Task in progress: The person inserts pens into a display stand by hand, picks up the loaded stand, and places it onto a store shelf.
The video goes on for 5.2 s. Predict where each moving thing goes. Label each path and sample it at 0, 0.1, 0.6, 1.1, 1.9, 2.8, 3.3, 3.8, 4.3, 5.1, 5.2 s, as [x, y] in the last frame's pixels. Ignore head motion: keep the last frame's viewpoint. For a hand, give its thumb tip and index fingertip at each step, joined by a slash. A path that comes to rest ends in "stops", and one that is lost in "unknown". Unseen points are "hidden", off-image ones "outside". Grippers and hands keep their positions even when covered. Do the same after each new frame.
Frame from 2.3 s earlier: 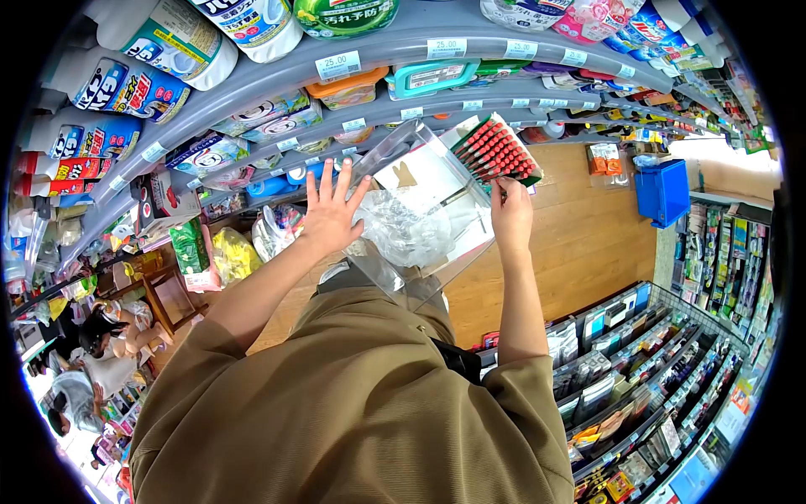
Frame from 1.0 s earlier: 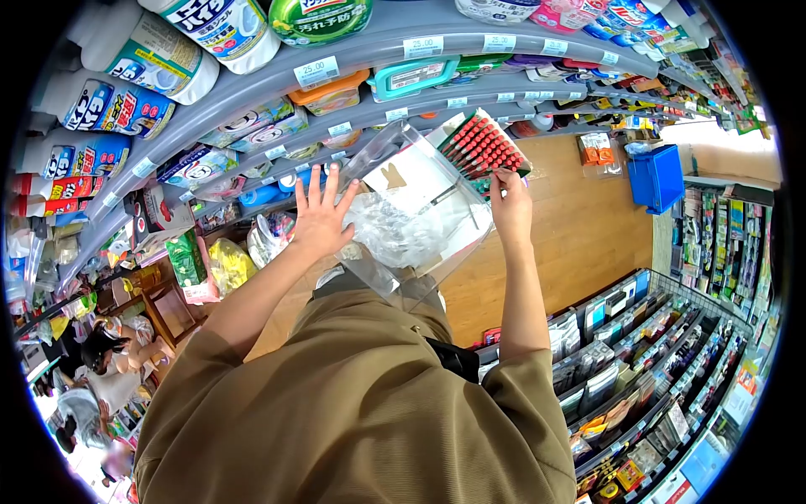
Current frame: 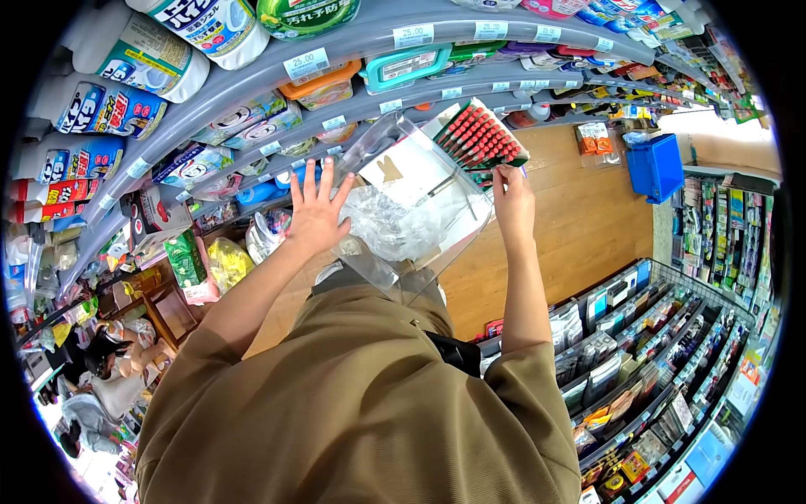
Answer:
red-capped pen: [484, 171] [485, 167] [500, 146] [441, 146] [463, 115] [458, 123] [457, 121] [458, 121] [507, 99] [532, 164] [525, 165]
right hand: [495, 172]/[502, 172] [499, 168]/[505, 170] [519, 142]/[528, 142] [476, 138]/[483, 143] [484, 98]/[485, 98] [470, 111]/[478, 106] [467, 108]/[478, 106] [472, 109]/[486, 105] [524, 96]/[536, 93] [553, 165]/[559, 165] [544, 165]/[550, 165]

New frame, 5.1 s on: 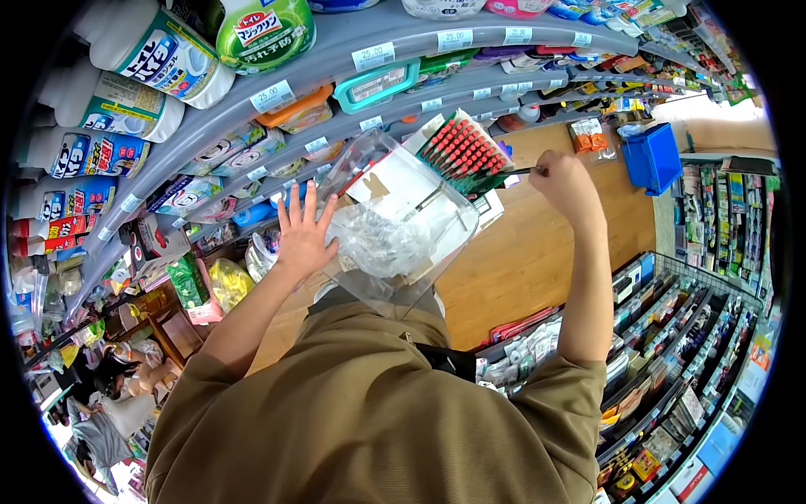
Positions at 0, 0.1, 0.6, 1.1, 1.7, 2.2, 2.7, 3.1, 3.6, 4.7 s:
red-capped pen: [514, 173] [508, 173] [494, 176] [488, 173] [485, 175] hidden hidden hidden hidden hidden
red-capped pen: hidden hidden [361, 169] [361, 169] [361, 169] [346, 180] [373, 165] [378, 167] [417, 132] [443, 128]
right hand: [536, 172]/[543, 171] [527, 172]/[535, 171] [507, 176]/[515, 177] [500, 175]/[506, 170] [503, 186]/[501, 175] [371, 170]/[371, 165] [393, 183]/[391, 178] [395, 192]/[392, 185] [446, 125]/[452, 119] [465, 111]/[469, 110]

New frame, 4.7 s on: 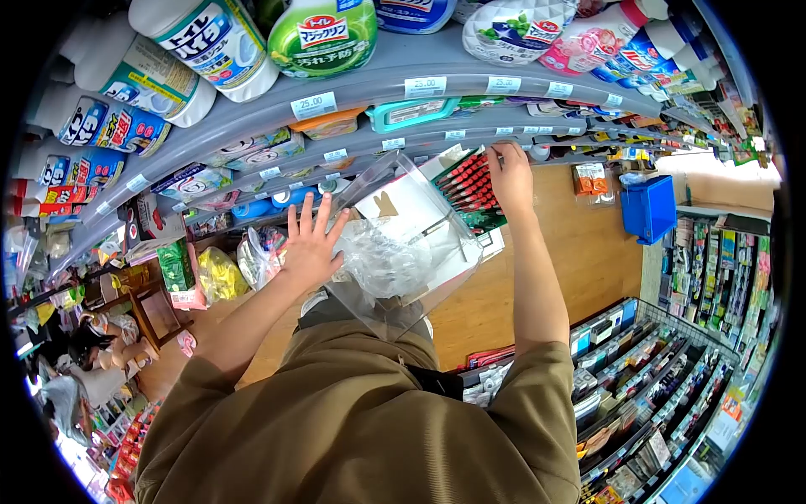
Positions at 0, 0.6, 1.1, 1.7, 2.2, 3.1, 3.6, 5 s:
green display stand of red pens: [474, 189] [474, 189] [474, 189] [474, 189] [474, 189] [474, 189] [484, 194] [558, 264]
left hand: [341, 254]/[346, 210] [341, 254]/[346, 211] [341, 255]/[347, 211] [341, 251]/[348, 208] [341, 247]/[347, 204] [341, 249]/[349, 208] [324, 217]/[344, 194] [349, 239]/[360, 206]
right hand: [490, 150]/[494, 150] [489, 157]/[491, 155] [482, 157]/[484, 154] [469, 167]/[480, 156] [475, 169]/[479, 154] [484, 174]/[482, 153] [509, 184]/[531, 165] [596, 267]/[592, 260]

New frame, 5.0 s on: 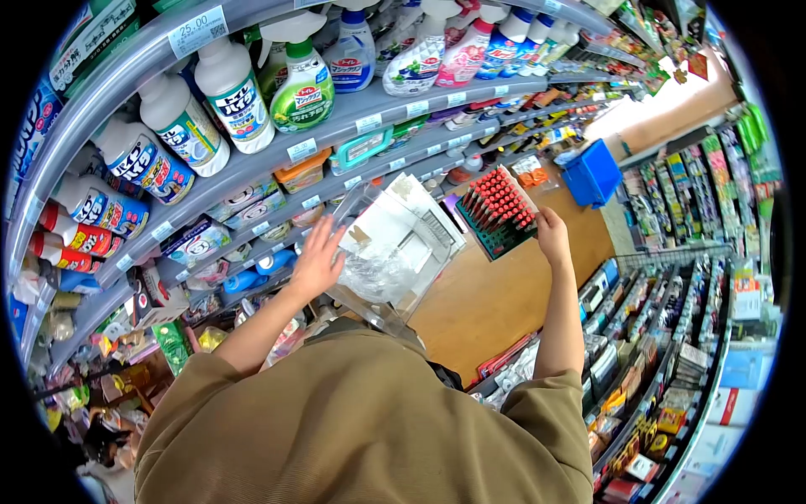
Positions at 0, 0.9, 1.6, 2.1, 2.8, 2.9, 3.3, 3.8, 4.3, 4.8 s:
green display stand of red pens: [499, 212] [566, 336] [628, 332] [662, 285] [679, 269] [681, 267] [685, 254] [686, 249] [688, 256] [686, 262]
left hand: [340, 255]/[343, 226] [515, 331]/[514, 324] [593, 327]/[589, 321] [632, 279]/[627, 277] [658, 261]/[654, 261] [661, 260]/[656, 260] [667, 248]/[663, 250] [672, 243]/[669, 246] [676, 249]/[673, 253] [677, 258]/[676, 260]
right hand: [537, 214]/[533, 211] [577, 353]/[572, 347] [628, 351]/[623, 346] [660, 308]/[657, 304] [673, 285]/[674, 290] [674, 282]/[675, 289] [676, 262]/[680, 273] [679, 250]/[681, 265] [680, 257]/[679, 267] [682, 271]/[680, 277]

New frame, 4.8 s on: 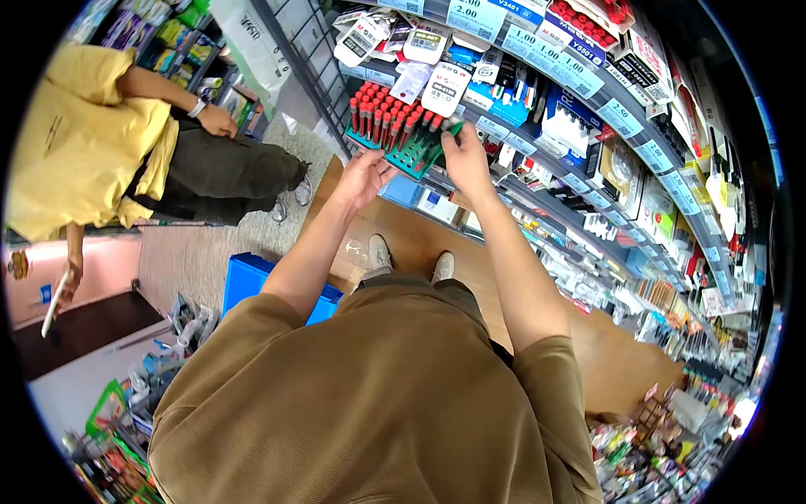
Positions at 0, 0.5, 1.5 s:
green display stand of red pens: [398, 130] [391, 116] [402, 112]
left hand: [381, 150]/[384, 143] [388, 127]/[391, 121] [400, 107]/[406, 125]

